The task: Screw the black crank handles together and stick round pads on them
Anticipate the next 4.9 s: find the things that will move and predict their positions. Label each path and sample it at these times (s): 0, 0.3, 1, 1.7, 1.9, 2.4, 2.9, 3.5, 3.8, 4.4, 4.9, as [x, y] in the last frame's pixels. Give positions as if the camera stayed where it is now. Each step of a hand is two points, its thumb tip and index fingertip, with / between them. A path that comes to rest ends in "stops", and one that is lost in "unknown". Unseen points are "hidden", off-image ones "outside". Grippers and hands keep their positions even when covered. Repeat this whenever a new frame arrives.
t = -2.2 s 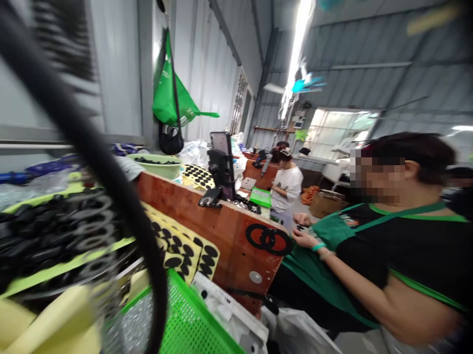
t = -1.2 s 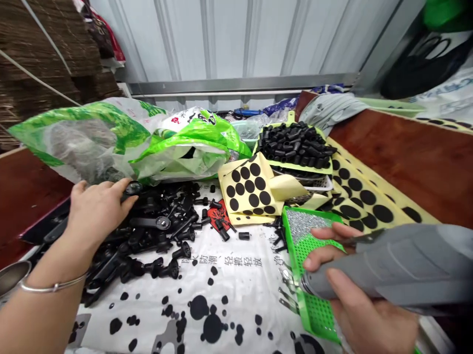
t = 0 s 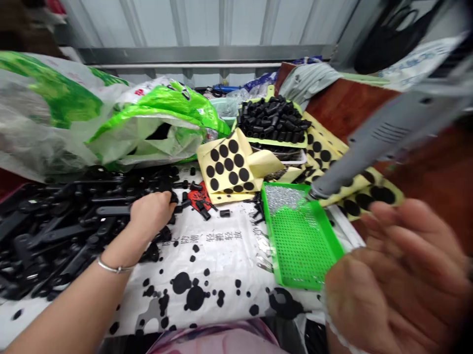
black crank handle: hidden [172, 194] [215, 290] [188, 300] [173, 302] [149, 287] [163, 275] [173, 280] [172, 282] [180, 279] [182, 277]
black flanged knob insert: hidden hidden [170, 217] [170, 217] [170, 217] [171, 216] [170, 260] [179, 262] [178, 269] [185, 264] [186, 262]
left hand: [172, 203]/[169, 202] [177, 193]/[173, 190] [226, 255]/[228, 251] [202, 283]/[213, 269] [184, 282]/[199, 272] [157, 276]/[167, 253] [172, 270]/[169, 240] [176, 277]/[178, 246] [179, 280]/[184, 247] [186, 279]/[189, 248] [189, 276]/[193, 246]

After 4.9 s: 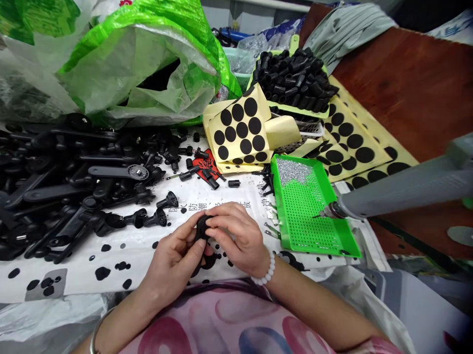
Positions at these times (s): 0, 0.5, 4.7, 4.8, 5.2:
grey electric screwdriver: [418, 185] [418, 185] outside outside [454, 215]
black crank handle: [200, 241] [204, 248] hidden [222, 249] [229, 253]
black flanged knob insert: [205, 227] [215, 240] hidden [226, 226] [235, 230]
left hand: [206, 241]/[205, 214] [210, 248]/[215, 225] unknown
right hand: [210, 234]/[206, 230] [222, 241]/[217, 235] [467, 226]/[461, 203] [470, 226]/[461, 200] [351, 227]/[326, 187]

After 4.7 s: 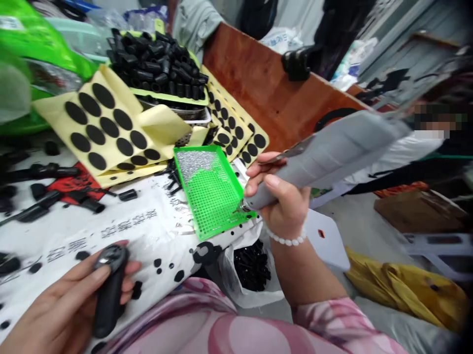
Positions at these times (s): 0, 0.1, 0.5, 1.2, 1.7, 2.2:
grey electric screwdriver: [333, 155] [325, 156] hidden [160, 186] [158, 189] [151, 199]
black flanged knob insert: hidden [119, 255] [130, 255] stops
right hand: [267, 175]/[264, 159] [259, 177]/[255, 158] [96, 238]/[108, 185] [83, 234]/[97, 190] [93, 235]/[98, 193] [92, 242]/[98, 197]

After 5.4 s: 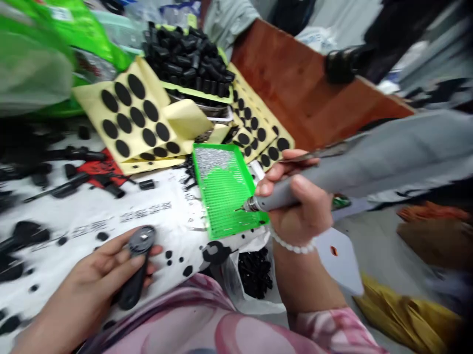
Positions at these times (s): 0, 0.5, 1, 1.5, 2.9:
grey electric screwdriver: [366, 165] [264, 170] [251, 169] [245, 188] [266, 154]
black crank handle: [136, 267] [138, 268] [136, 271] [140, 272] [30, 240]
black flanged knob insert: [143, 239] [144, 240] [142, 243] [147, 244] [52, 226]
left hand: [151, 255]/[144, 233] [151, 253]/[152, 229] [155, 256]/[158, 230] [152, 257]/[158, 233] [40, 235]/[52, 219]
right hand: [295, 178]/[290, 158] [111, 231]/[135, 176] [107, 234]/[127, 189] unknown

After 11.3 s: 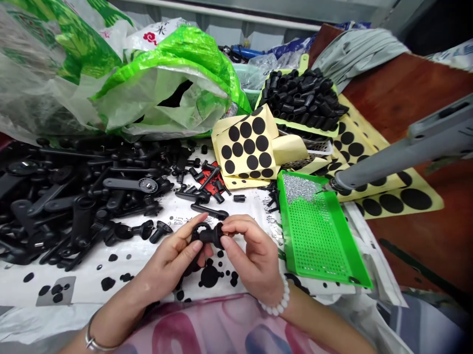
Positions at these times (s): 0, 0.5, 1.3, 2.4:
black crank handle: [196, 246] [202, 249] [206, 242] [205, 250]
black flanged knob insert: [214, 235] [210, 233] [211, 232] [212, 246]
left hand: [202, 240]/[205, 214] [208, 250]/[206, 215] [212, 246]/[209, 214] [202, 249]/[212, 230]
right hand: [228, 239]/[225, 231] [216, 240]/[212, 233] [218, 236]/[220, 239] [228, 240]/[221, 226]

